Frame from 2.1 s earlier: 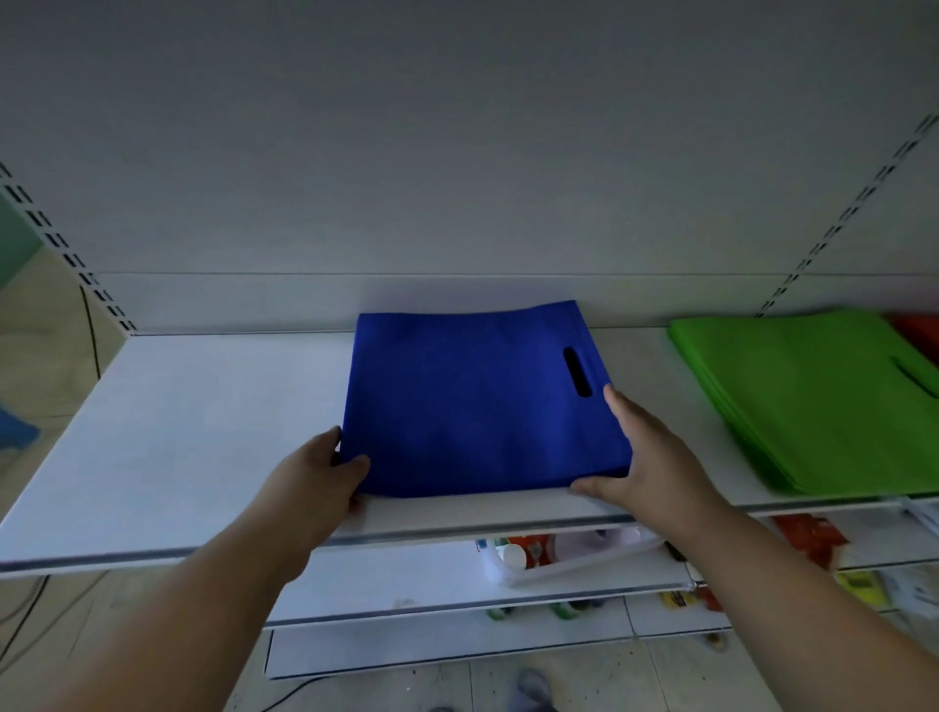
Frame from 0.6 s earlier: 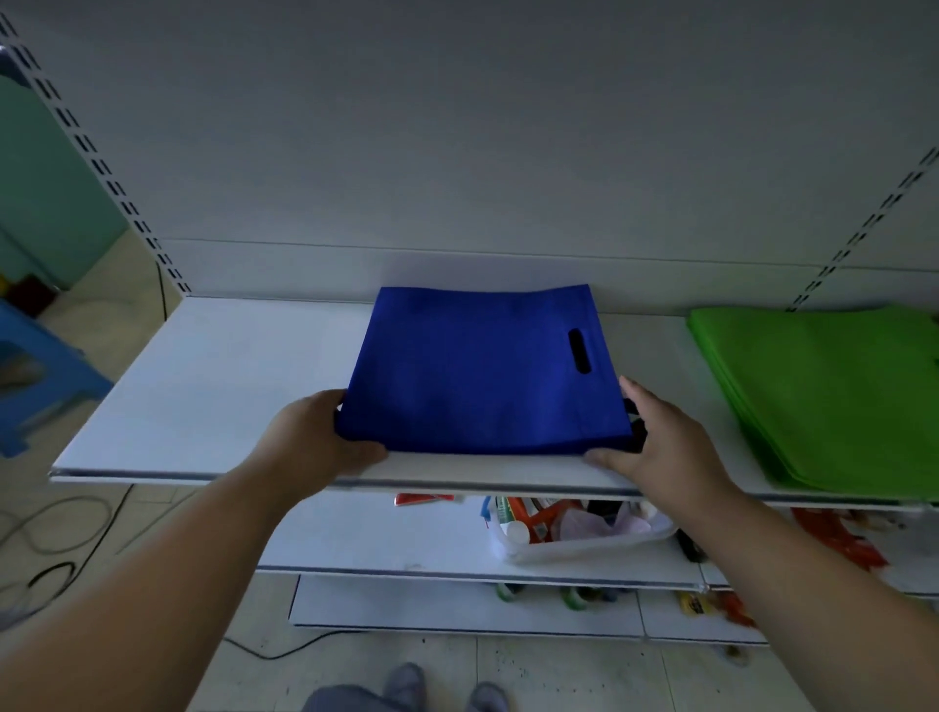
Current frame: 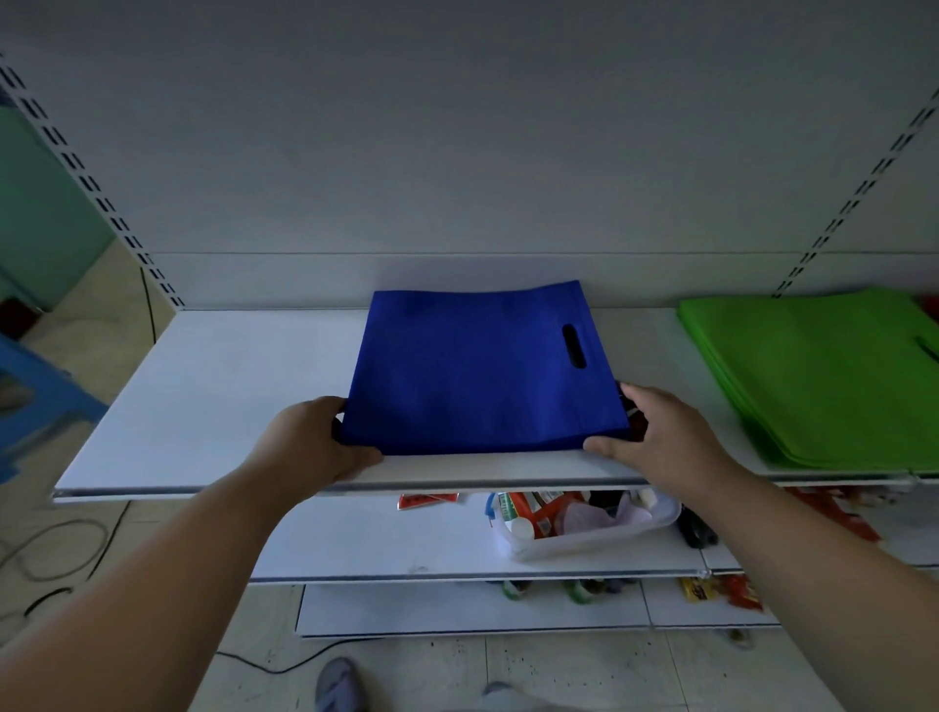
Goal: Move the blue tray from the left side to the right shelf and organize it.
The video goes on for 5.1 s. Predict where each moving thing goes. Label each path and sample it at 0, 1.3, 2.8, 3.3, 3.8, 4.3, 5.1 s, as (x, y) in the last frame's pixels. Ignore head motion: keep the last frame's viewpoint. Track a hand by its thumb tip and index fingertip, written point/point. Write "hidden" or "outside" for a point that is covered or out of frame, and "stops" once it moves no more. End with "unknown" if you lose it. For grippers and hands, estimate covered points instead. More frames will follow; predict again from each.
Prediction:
left hand: (376, 446)/(360, 415) (376, 324)/(390, 316) (442, 345)/(434, 302) (424, 336)/(409, 298) (426, 334)/(411, 297) (427, 337)/(412, 302) (441, 393)/(432, 345)
right hand: (581, 441)/(593, 394) (593, 279)/(583, 297) (479, 326)/(484, 294) (446, 325)/(450, 296) (497, 334)/(540, 290) (470, 352)/(490, 309) (519, 400)/(549, 338)

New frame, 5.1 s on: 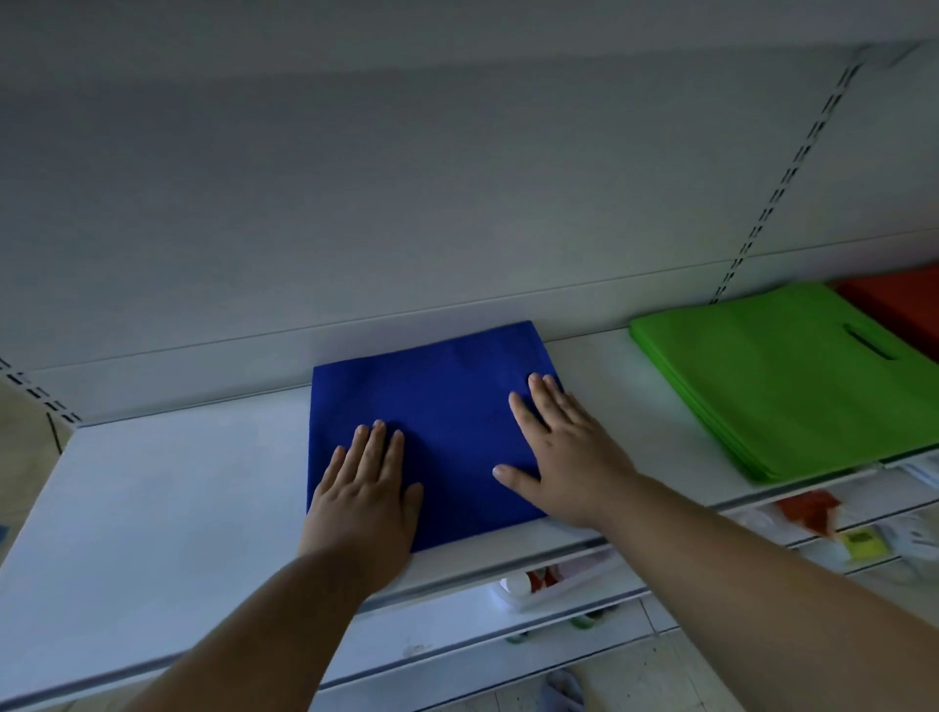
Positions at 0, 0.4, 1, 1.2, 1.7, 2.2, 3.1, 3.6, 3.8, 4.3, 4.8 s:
stack of green tote bags: (785, 377) (785, 377) (785, 377) (765, 378) (730, 358) (725, 377) (715, 377) (719, 378) (729, 367) (693, 376) (687, 385)
left hand: (414, 479)/(392, 420) (428, 460)/(408, 408) (745, 478)/(721, 434) (761, 429)/(690, 421) (744, 387)/(738, 398) (780, 475)/(718, 413) (765, 468)/(696, 383) (726, 413)/(712, 426) (730, 394)/(720, 399) (697, 418)/(684, 417) (666, 399)/(658, 412)
right hand: (499, 467)/(516, 388) (516, 409)/(537, 330) (834, 390)/(827, 321) (866, 389)/(846, 331) (872, 431)/(859, 382) (898, 435)/(885, 342) (886, 441)/(882, 348) (895, 439)/(876, 344) (826, 438)/(818, 353) (871, 427)/(869, 365) (847, 329)/(819, 343)

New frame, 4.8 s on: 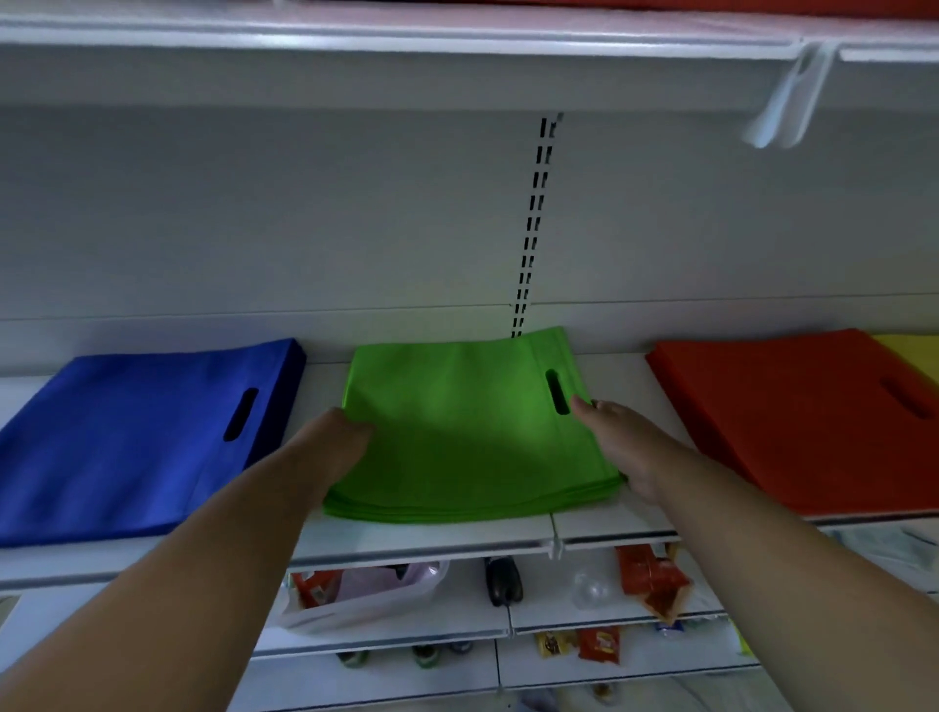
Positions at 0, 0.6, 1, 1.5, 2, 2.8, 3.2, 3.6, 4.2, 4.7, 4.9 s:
stack of green tote bags: (467, 427) (460, 424) (453, 429) (451, 435) (452, 435) (442, 434) (444, 427) (438, 421) (442, 432) stops
left hand: (368, 437)/(364, 450) (352, 428)/(363, 423) (346, 449)/(329, 422) (364, 511)/(351, 457) (359, 526)/(336, 448) (378, 516)/(322, 422) (367, 447)/(360, 431) (354, 459)/(350, 449) (367, 524)/(358, 474) (369, 499)/(363, 465) (369, 466)/(358, 462)
right hand: (569, 392)/(580, 403) (581, 378)/(589, 371) (589, 422)/(595, 397) (561, 529)/(585, 429) (565, 509)/(582, 426) (529, 510)/(560, 440) (426, 507)/(447, 463) (508, 508)/(521, 444) (550, 517)/(576, 410) (556, 509)/(580, 432) (538, 486)/(572, 437)

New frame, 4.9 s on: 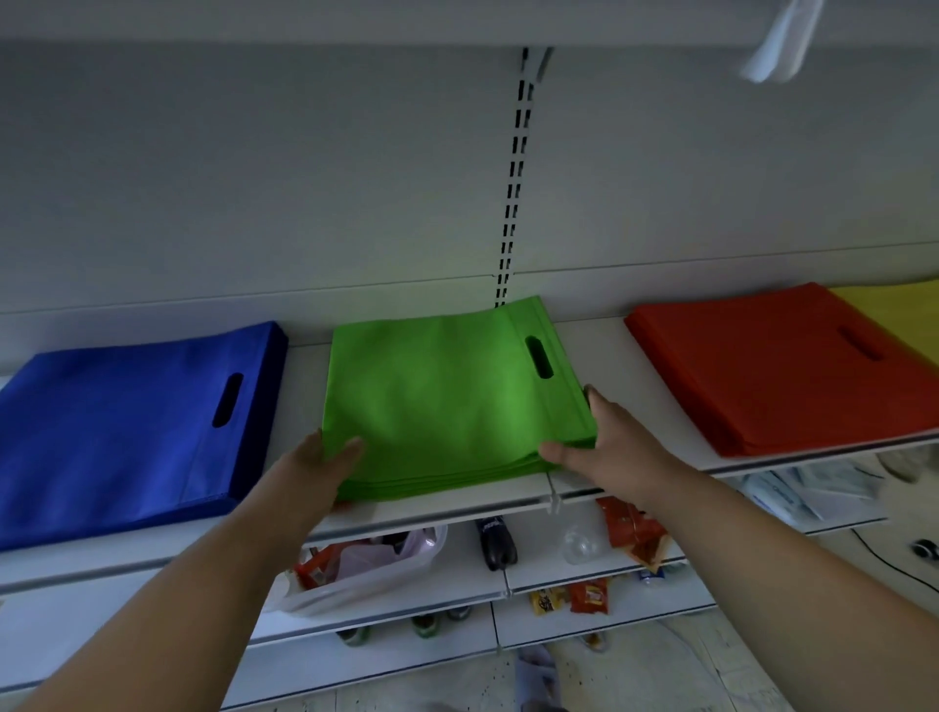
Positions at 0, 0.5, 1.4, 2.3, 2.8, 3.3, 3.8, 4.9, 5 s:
left hand: (369, 439)/(355, 438) (358, 381)/(353, 404) (350, 375)/(357, 385) (364, 503)/(347, 430) (357, 496)/(320, 404) (363, 496)/(333, 439) (367, 494)/(345, 432) (371, 499)/(350, 448) (372, 499)/(350, 449)
right hand: (535, 446)/(563, 399) (541, 350)/(560, 364) (546, 340)/(553, 345) (550, 467)/(559, 377) (549, 464)/(569, 377) (525, 480)/(542, 412) (391, 489)/(412, 434) (414, 474)/(397, 462) (410, 477)/(398, 463)

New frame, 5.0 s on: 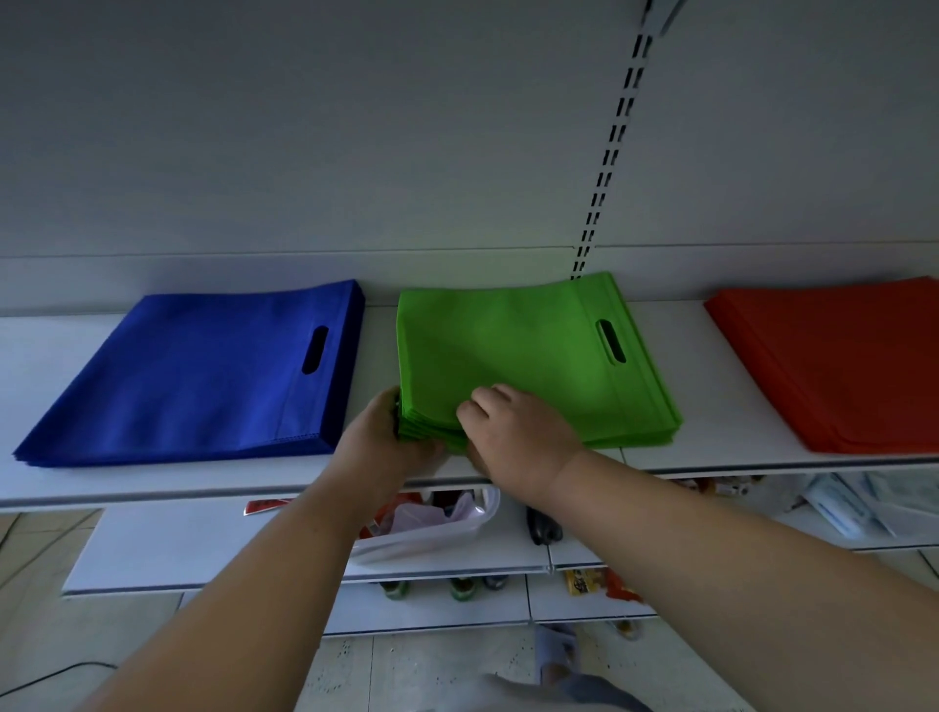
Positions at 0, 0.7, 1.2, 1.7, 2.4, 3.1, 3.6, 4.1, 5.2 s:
left hand: (449, 454)/(427, 406) (439, 451)/(424, 410) (416, 402)/(418, 394) (413, 414)/(419, 413) (419, 348)/(421, 356) (425, 417)/(416, 384) (441, 452)/(385, 364) (439, 457)/(403, 359) (417, 404)/(424, 398)
right hand: (484, 438)/(473, 424) (487, 440)/(473, 433) (543, 444)/(530, 392) (616, 449)/(644, 352) (617, 313)/(612, 340) (627, 442)/(641, 353) (627, 449)/(641, 351) (626, 445)/(645, 351) (618, 435)/(652, 362)

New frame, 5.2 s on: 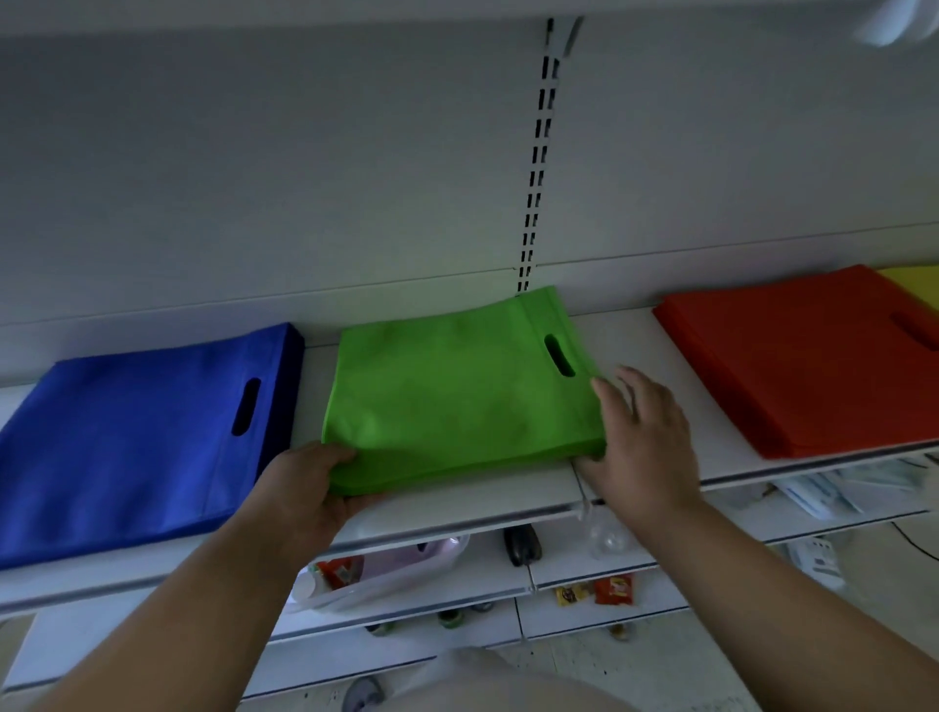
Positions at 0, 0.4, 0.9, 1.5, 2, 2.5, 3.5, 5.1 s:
left hand: (359, 456)/(367, 449) (361, 445)/(367, 449) (358, 367)/(362, 372) (353, 391)/(372, 374) (346, 381)/(343, 362) (347, 421)/(338, 396) (342, 442)/(334, 415) (351, 444)/(328, 432)
right hand: (573, 463)/(600, 384) (621, 441)/(604, 400) (559, 326)/(552, 336) (595, 309)/(566, 324) (589, 320)/(556, 324) (602, 376)/(587, 357) (579, 415)/(600, 374) (578, 437)/(592, 374)

